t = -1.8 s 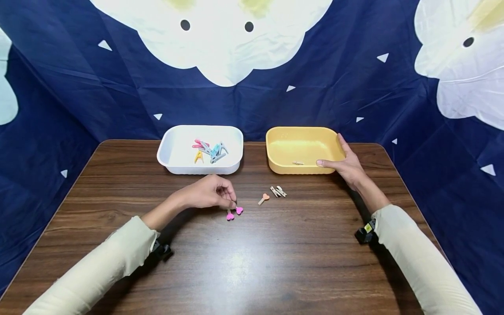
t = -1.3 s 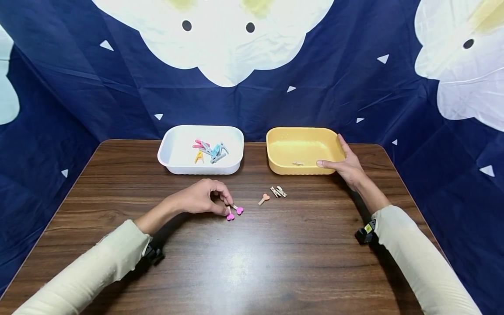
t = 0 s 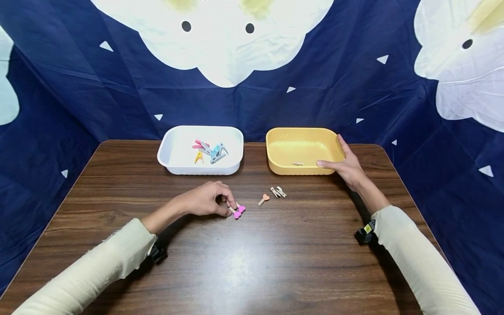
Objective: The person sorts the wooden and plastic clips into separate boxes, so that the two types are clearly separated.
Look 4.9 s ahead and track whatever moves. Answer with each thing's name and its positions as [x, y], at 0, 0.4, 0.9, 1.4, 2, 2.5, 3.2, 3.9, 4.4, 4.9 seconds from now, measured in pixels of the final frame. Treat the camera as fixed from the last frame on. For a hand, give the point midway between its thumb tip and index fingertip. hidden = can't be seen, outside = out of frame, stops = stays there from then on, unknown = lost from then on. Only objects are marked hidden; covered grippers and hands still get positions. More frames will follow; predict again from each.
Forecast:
wooden clip with pink heart: [235, 214] [242, 210] [250, 203] [252, 198] [254, 195] [258, 188] [267, 176] [271, 166] [277, 157] [278, 153]
wooden clip with pink heart: [240, 207] [245, 203] [252, 199] stops
left hand: [224, 213] [231, 210] [240, 203] [240, 201] [242, 197] [247, 190] [256, 179] [261, 169] [267, 159] [268, 155]

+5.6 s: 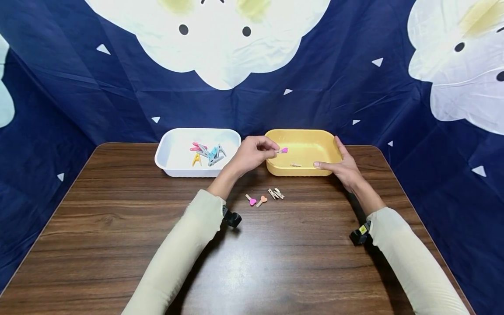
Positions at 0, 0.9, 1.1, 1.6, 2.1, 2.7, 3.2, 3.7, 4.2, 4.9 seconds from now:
wooden clip with pink heart: [282, 151] [291, 141] [294, 143] [298, 140] [299, 135] [298, 151] stops
left hand: [271, 152] [280, 144] [283, 143] [288, 140] [290, 136] [290, 137] [292, 140] [292, 144] [293, 148] [290, 155]

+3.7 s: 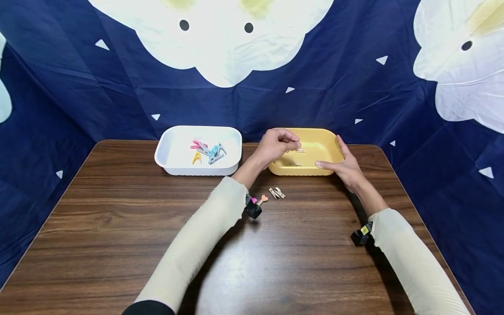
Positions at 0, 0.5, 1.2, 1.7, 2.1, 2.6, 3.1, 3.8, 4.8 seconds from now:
left hand: [293, 143] [295, 147] [292, 155] [289, 160] [288, 164] [279, 172] [270, 180] [256, 188] [244, 198]

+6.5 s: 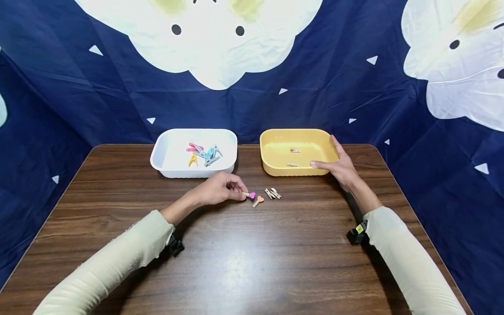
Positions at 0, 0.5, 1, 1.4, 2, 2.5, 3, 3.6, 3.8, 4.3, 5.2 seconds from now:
wooden clip with pink heart: [250, 195] [254, 190] [260, 185] [264, 176] [270, 168] [269, 160] [275, 159] [279, 147] [280, 146] [288, 143] hidden
left hand: [239, 198] [243, 193] [249, 187] [254, 179] [259, 171] [259, 164] [264, 162] [269, 151] [270, 150] [277, 147] [285, 145]

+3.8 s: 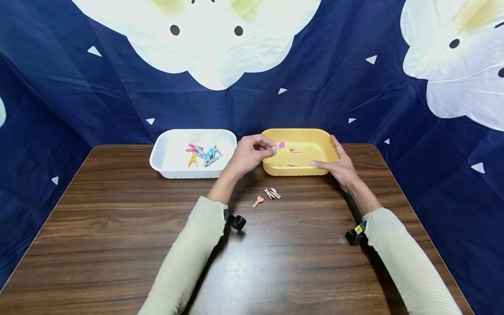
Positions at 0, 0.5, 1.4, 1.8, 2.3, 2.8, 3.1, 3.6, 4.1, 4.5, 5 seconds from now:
wooden clip with pink heart: [280, 146] [288, 143] hidden hidden hidden hidden hidden hidden hidden [285, 160] [285, 160]
left hand: [269, 150] [276, 147] [284, 145] [285, 142] [287, 147] [290, 153] [290, 155] [286, 161] [279, 160] [275, 166] [271, 175]

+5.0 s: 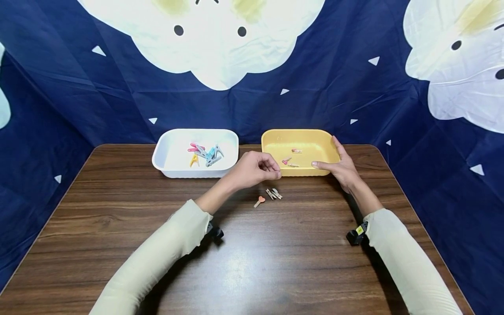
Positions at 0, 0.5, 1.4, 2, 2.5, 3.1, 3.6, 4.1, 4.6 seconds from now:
wooden clip with orange heart: [260, 201] [260, 201] [260, 201] [260, 201] [260, 201] [263, 203] [265, 199] [271, 194] [275, 185]
left hand: [273, 175] [267, 183] [255, 195] [251, 205] [250, 210] [250, 207] [253, 202] [258, 196] [263, 187]

